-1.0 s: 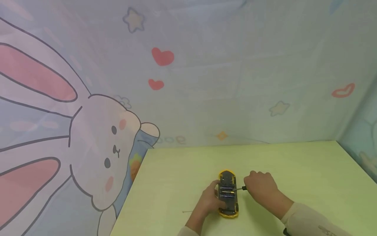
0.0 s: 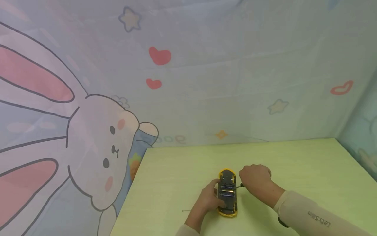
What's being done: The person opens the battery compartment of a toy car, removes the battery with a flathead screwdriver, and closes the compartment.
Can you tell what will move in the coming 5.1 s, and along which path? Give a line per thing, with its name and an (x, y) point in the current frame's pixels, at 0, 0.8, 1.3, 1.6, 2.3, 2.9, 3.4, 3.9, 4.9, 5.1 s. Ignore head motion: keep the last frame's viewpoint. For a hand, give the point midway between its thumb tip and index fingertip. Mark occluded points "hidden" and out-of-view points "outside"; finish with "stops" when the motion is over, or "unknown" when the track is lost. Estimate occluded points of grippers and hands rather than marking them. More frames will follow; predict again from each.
yellow-handled flathead screwdriver: (242, 185) (246, 171) (247, 183) (247, 184) (247, 180) (245, 179) (247, 180) (247, 178) (249, 182) (251, 186)
right hand: (247, 177) (233, 180) (247, 179) (250, 180) (248, 178) (244, 179) (244, 179) (248, 177) (247, 182) (247, 184)

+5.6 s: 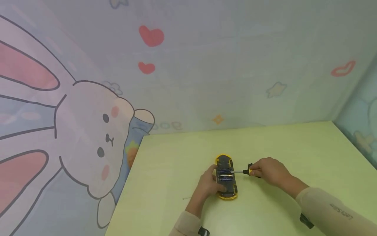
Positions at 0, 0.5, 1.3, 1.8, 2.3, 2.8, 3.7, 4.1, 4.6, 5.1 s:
yellow-handled flathead screwdriver: (249, 172) (248, 171) (240, 171) (244, 172) (250, 176) (250, 174) (243, 174) (258, 163) (253, 158) (247, 172)
right hand: (245, 171) (247, 171) (241, 165) (245, 168) (246, 173) (249, 173) (244, 168) (235, 169) (235, 169) (247, 170)

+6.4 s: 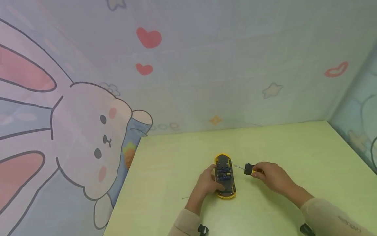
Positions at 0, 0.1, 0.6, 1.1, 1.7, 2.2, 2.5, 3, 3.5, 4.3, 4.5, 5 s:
yellow-handled flathead screwdriver: (252, 172) (253, 171) (267, 175) (277, 174) (285, 171) (285, 169) (286, 169) (287, 171) stops
right hand: (247, 171) (249, 172) (258, 168) (269, 168) (277, 165) (278, 165) (278, 163) (262, 161) (238, 165) (227, 168) stops

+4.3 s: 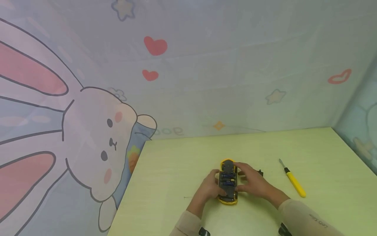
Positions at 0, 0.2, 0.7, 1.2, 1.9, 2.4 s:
left hand: (219, 178) (219, 178) (226, 179) (223, 178) stops

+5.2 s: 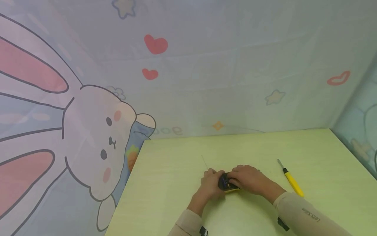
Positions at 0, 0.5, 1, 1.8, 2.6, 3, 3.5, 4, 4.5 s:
yellow toy car: (228, 182) (228, 181) (227, 181) (227, 182) (233, 178) stops
dark blue AA battery: hidden hidden hidden hidden (239, 170) (244, 169) (260, 166) (275, 170) (276, 175)
right hand: (226, 177) (227, 179) (227, 178) (228, 177) (237, 171) (239, 167) (254, 165) (268, 169) (270, 174)

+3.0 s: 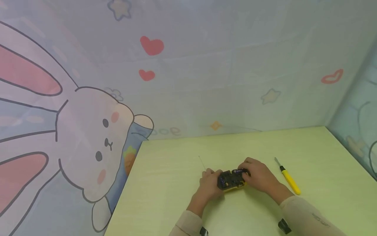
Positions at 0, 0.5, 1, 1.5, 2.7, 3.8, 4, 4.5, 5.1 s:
yellow toy car: (231, 180) (232, 180) (231, 182) (231, 182) (230, 181) (226, 183) (225, 183) (222, 183) (221, 184)
dark blue AA battery: (240, 171) (257, 168) (271, 172) (273, 177) hidden (276, 181) stops
right hand: (236, 168) (251, 167) (265, 171) (268, 176) (254, 173) (224, 178) (221, 179) (216, 181) (217, 181)

